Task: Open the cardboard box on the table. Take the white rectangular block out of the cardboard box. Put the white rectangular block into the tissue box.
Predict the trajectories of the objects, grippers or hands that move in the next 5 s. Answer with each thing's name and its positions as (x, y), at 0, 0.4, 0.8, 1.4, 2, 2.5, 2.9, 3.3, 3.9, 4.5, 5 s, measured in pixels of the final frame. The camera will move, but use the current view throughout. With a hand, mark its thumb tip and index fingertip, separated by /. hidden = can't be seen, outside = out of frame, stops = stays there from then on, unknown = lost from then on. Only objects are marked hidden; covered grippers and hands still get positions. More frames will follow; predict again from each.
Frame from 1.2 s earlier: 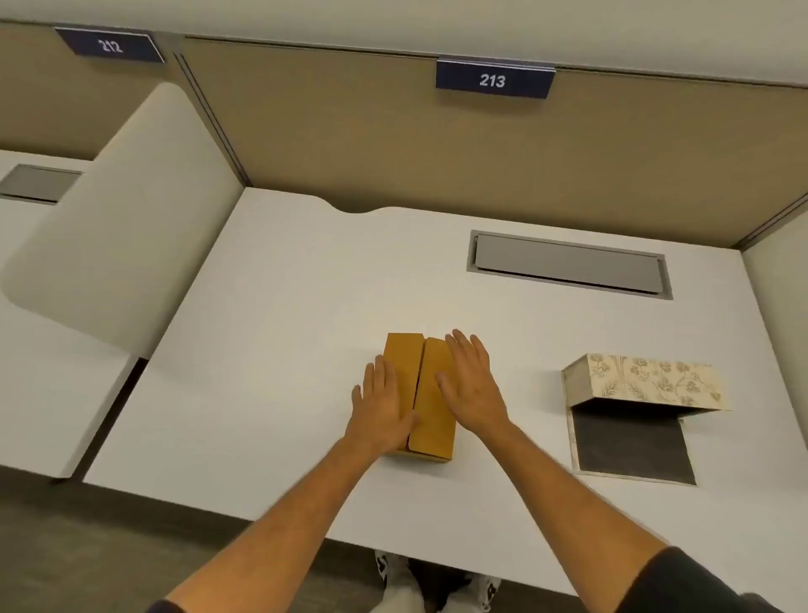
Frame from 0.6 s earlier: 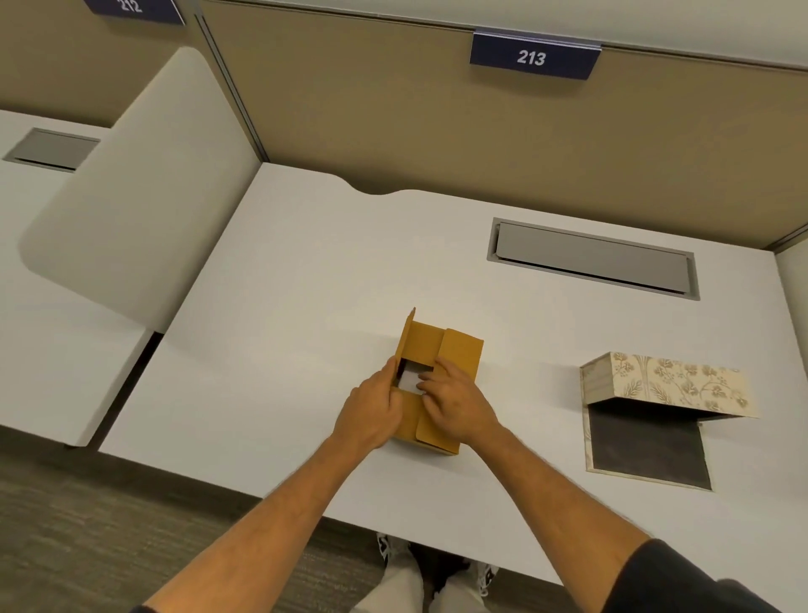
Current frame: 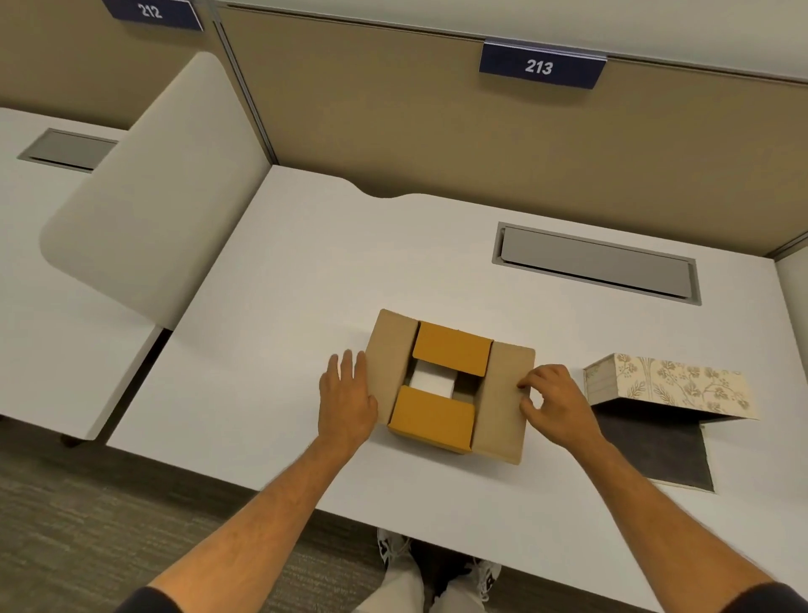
white rectangular block: (433, 380) (433, 380) (433, 380) (433, 380) (433, 380) (433, 380) (442, 371) (440, 371) (438, 371) (476, 340) (649, 375)
left hand: (362, 395)/(359, 355) (396, 423)/(423, 390) (417, 423)/(426, 380) (424, 408)/(436, 375) (425, 442)/(428, 442) (443, 448)/(439, 445) (441, 387)/(434, 373) (437, 378)/(412, 369) (442, 362)/(413, 364) (469, 364)/(463, 352) (591, 390)/(588, 357)
right hand: (526, 401)/(524, 390) (484, 388)/(496, 354) (484, 365)/(487, 356) (505, 312)/(508, 302) (461, 344)/(470, 359) (473, 347)/(471, 332) (434, 383)/(445, 376) (439, 385)/(450, 386) (435, 374)/(448, 376) (473, 328)/(482, 329) (657, 308)/(646, 312)

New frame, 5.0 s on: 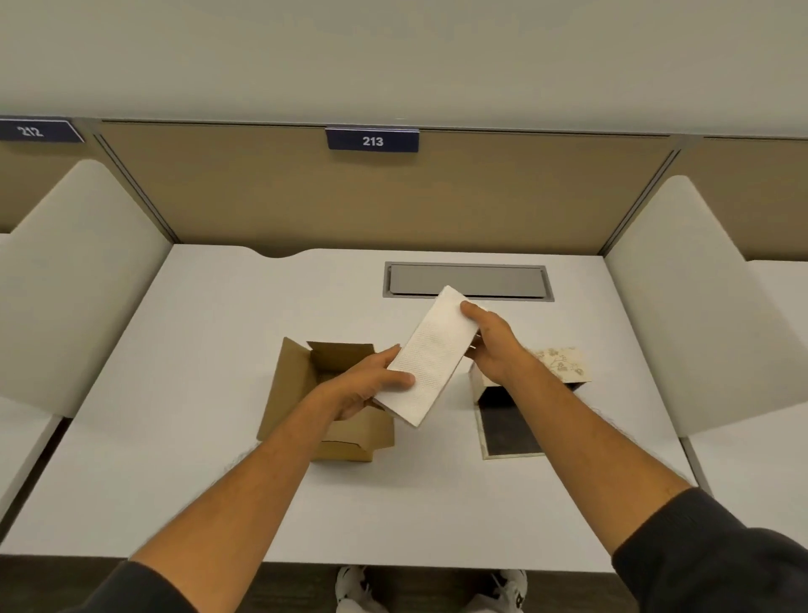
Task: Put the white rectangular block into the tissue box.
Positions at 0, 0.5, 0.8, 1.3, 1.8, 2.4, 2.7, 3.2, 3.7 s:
white rectangular block: (429, 355) (547, 363) (553, 381) (545, 421) (531, 411) (530, 413) (534, 410) (534, 410) hidden
floral tissue box: (537, 386) (537, 386) (537, 386) (537, 386) (537, 386) (537, 386) (537, 386) (529, 380) (537, 405)
left hand: (416, 379)/(420, 355) (504, 371)/(481, 364) (504, 376)/(485, 376) (488, 426)/(500, 416) (485, 416)/(483, 406) (488, 412)/(474, 404) (473, 397)/(473, 390) (475, 375)/(479, 365) (482, 424)/(486, 412)
right hand: (459, 308)/(458, 312) (579, 337)/(573, 337) (589, 371)/(579, 364) (580, 424)/(569, 417) (569, 408)/(561, 404) (568, 412)/(565, 413) (596, 382)/(587, 383) (590, 369)/(582, 365) (601, 417)/(599, 414)

